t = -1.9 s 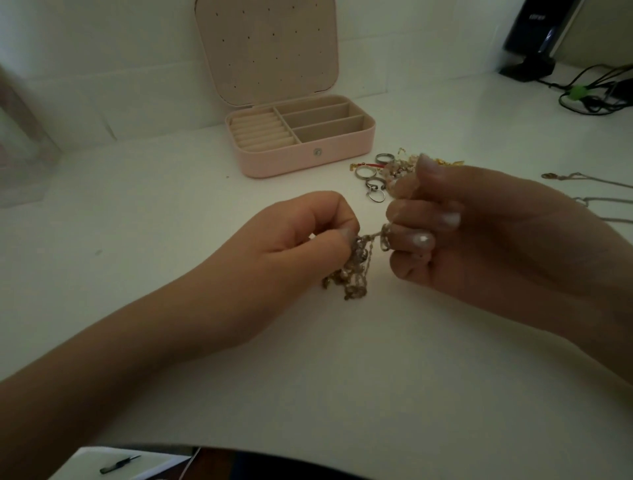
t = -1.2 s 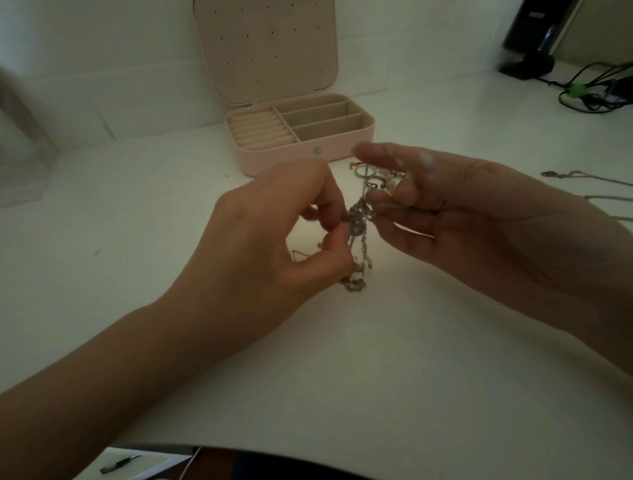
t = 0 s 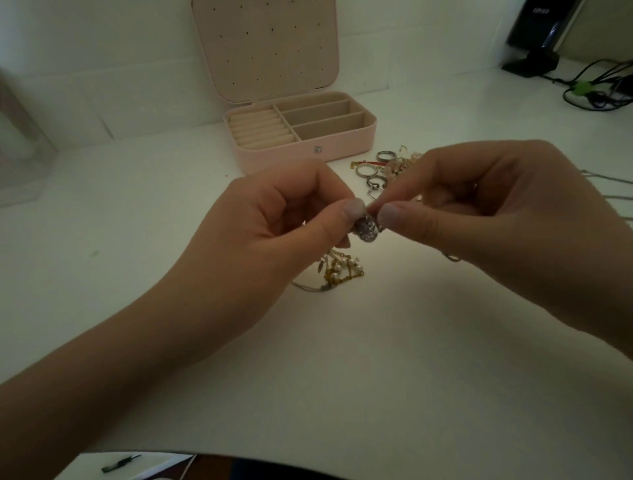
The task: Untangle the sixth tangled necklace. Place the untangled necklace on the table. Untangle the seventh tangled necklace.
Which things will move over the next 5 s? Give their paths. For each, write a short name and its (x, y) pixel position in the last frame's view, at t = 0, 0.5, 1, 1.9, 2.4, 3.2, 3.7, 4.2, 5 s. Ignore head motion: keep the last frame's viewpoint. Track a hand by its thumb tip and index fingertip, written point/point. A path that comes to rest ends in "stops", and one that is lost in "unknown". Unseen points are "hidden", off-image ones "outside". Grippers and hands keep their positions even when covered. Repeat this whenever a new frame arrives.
gold necklace with pearls: (342, 267) (342, 269) (350, 256) (334, 229) (331, 245) (303, 242) (351, 200) (349, 181) (276, 143)
tangled silver pendant necklaces: (365, 228) (360, 217) (335, 187) (290, 168) (335, 195) (273, 215) (305, 242) (303, 223) (243, 198)
left hand: (375, 214)/(364, 225) (343, 199)/(337, 221) (318, 158)/(319, 183) (285, 153)/(283, 154) (326, 163)/(339, 180) (296, 133)/(295, 144) (353, 198)/(358, 209) (324, 169)/(340, 192) (260, 130)/(275, 157)
right hand: (384, 220)/(369, 221) (382, 196)/(382, 219) (425, 150)/(430, 188) (403, 169)/(390, 192) (415, 145)/(404, 169) (399, 168)/(393, 205) (530, 46)/(530, 71) outside/(540, 21) (483, 148)/(451, 140)

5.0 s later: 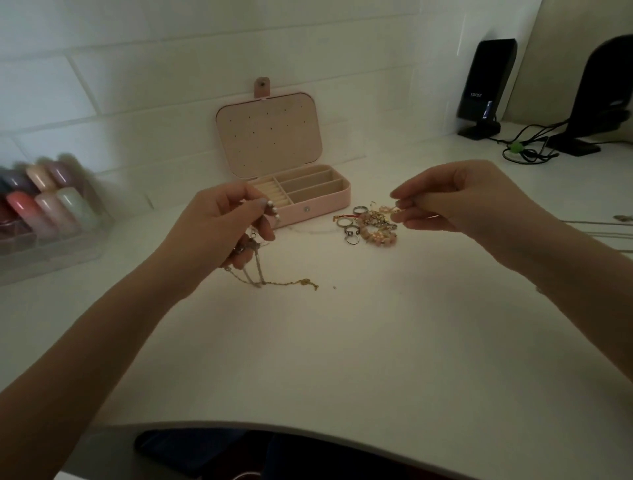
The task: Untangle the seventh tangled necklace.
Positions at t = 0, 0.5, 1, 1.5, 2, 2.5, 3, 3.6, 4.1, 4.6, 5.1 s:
gold necklace with pearls: (272, 210) (281, 205) (295, 195) (340, 177) (336, 178) (301, 160) (334, 177) (332, 254) (287, 274) (218, 283) (173, 270)
tangled silver pendant necklaces: (250, 247) (241, 256) (251, 249) (302, 274) (322, 258) (335, 247) (426, 232) (343, 292) (328, 302) (352, 297) (390, 297)
left hand: (261, 202)/(271, 219) (263, 205)/(269, 225) (278, 184)/(291, 202) (331, 153)/(342, 177) (324, 199)/(315, 210) (262, 161)/(252, 173) (209, 149)/(216, 210) (304, 227)/(308, 195) (301, 229)/(305, 221) (253, 185)/(262, 190) (180, 150)/(188, 149)
right hand: (417, 203)/(392, 200) (424, 170)/(426, 135) (388, 203)/(349, 217) (336, 225)/(315, 223) (391, 165)/(397, 178) (402, 156)/(398, 179) (429, 139)/(425, 161) (342, 151)/(324, 178) (320, 173)/(314, 196) (333, 194)/(351, 216) (331, 260)/(341, 276)

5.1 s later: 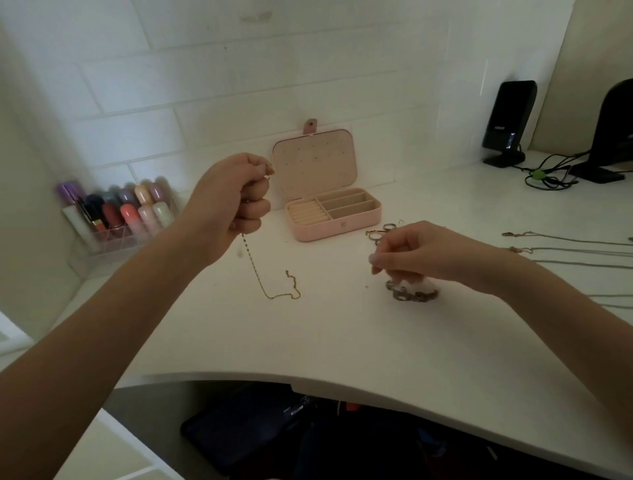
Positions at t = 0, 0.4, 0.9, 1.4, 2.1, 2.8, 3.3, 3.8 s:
gold necklace with pearls: (251, 259) (256, 244) (294, 192) (319, 207) (472, 202) (616, 313) outside outside
left hand: (258, 176)/(267, 175) (298, 178)/(304, 183) (284, 189)/(296, 179) (335, 157)/(319, 162) (467, 200)/(463, 238) (598, 335)/(579, 337) (391, 290)/(398, 273) (567, 302)/(585, 295)
right hand: (365, 261)/(372, 275) (307, 218)/(320, 194) (336, 211)/(323, 241) (317, 190)/(314, 182) outside outside (510, 270)/(501, 254) outside

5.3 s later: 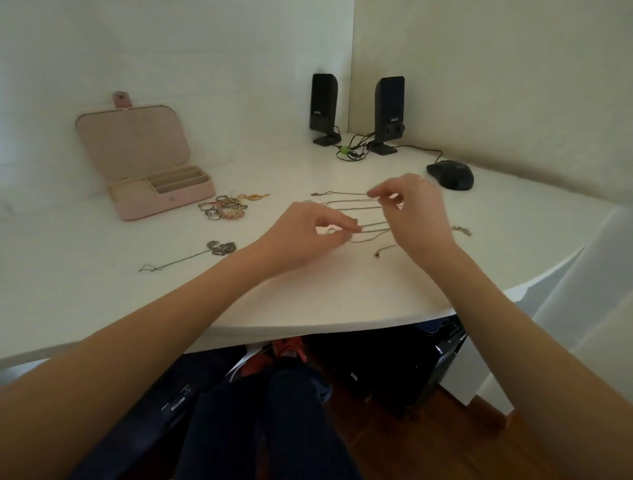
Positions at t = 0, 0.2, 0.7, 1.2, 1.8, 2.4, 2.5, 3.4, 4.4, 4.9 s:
tangled silver pendant necklaces: (221, 248) (217, 246) (207, 239) (197, 206) (172, 215) (184, 212) (183, 210) (185, 230) (184, 229) (189, 226)
left hand: (350, 232)/(362, 226) (255, 226)/(268, 222) (197, 238)/(202, 225) (177, 220)/(199, 217) (158, 229)/(184, 222) (184, 214)/(186, 220) (181, 206)/(183, 213) (186, 227)/(186, 231) (191, 219)/(185, 218) (191, 214)/(193, 224)
right hand: (388, 193)/(369, 189) (298, 202)/(278, 201) (212, 241)/(213, 237) (227, 173)/(226, 174) (227, 159)/(223, 164) (225, 159)/(221, 164) (220, 172)/(219, 176) (187, 224)/(189, 228) (193, 214)/(194, 225) (195, 208)/(187, 212)

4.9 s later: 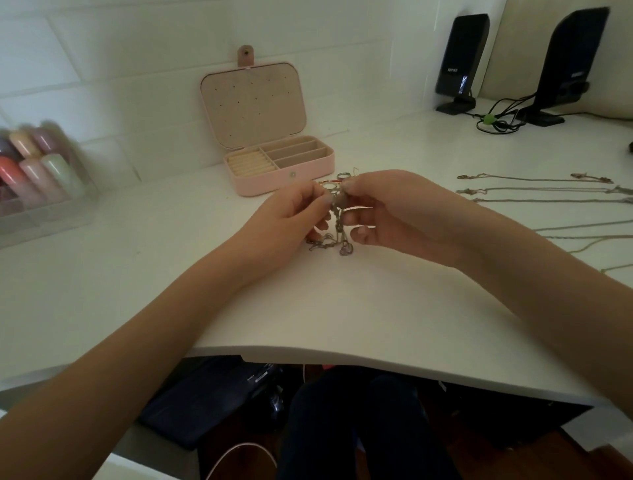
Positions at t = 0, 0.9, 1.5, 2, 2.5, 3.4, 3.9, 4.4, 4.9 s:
tangled silver pendant necklaces: (337, 213) (316, 241) (326, 215) (342, 222) (344, 214) (340, 205) (343, 202) stops
left hand: (329, 195)/(333, 209) (314, 163)/(319, 172) (329, 189)/(335, 178) (344, 207)/(349, 207) (341, 209)/(339, 202) (340, 208)/(330, 206) (335, 211)/(341, 202) (342, 190)/(342, 194) (335, 184)/(335, 192)
right hand: (340, 190)/(334, 194) (315, 214)/(319, 219) (347, 152)/(348, 162) (349, 177)/(363, 181) (344, 196)/(345, 205) (344, 189)/(347, 187) (348, 183)/(334, 180) (345, 179)/(334, 167) (348, 177)/(347, 159)

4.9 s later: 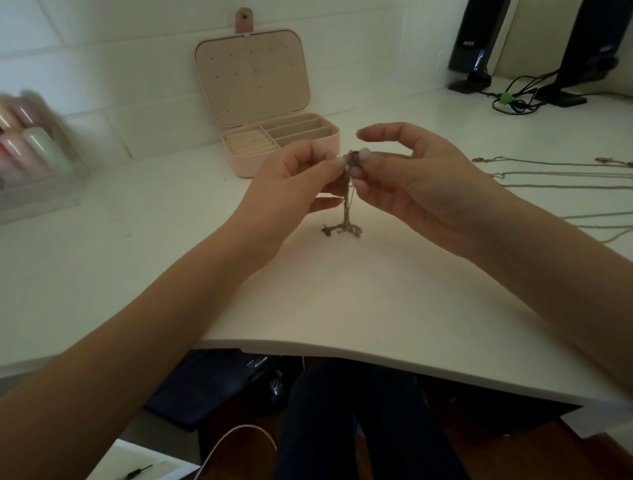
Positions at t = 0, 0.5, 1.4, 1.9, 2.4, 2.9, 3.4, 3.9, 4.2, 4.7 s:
tangled silver pendant necklaces: (349, 178) (344, 180) (351, 196) (347, 196) (348, 193) (349, 182) (349, 178) (389, 144) (370, 153) (369, 164)
left hand: (342, 164)/(342, 172) (336, 159)/(338, 164) (344, 195)/(347, 185) (343, 183)/(343, 186) (335, 184)/(338, 188) (326, 174)/(336, 180) (326, 165)/(327, 165) (339, 145)/(333, 175) (286, 119)/(300, 131) (342, 159)/(360, 139)
right hand: (357, 156)/(355, 136) (353, 150)/(349, 180) (351, 176)/(348, 189) (348, 176)/(337, 187) (348, 170)/(345, 175) (355, 163)/(359, 164) (351, 172)/(348, 176) (393, 124)/(397, 142) (371, 145)/(386, 158) (374, 137)/(381, 160)

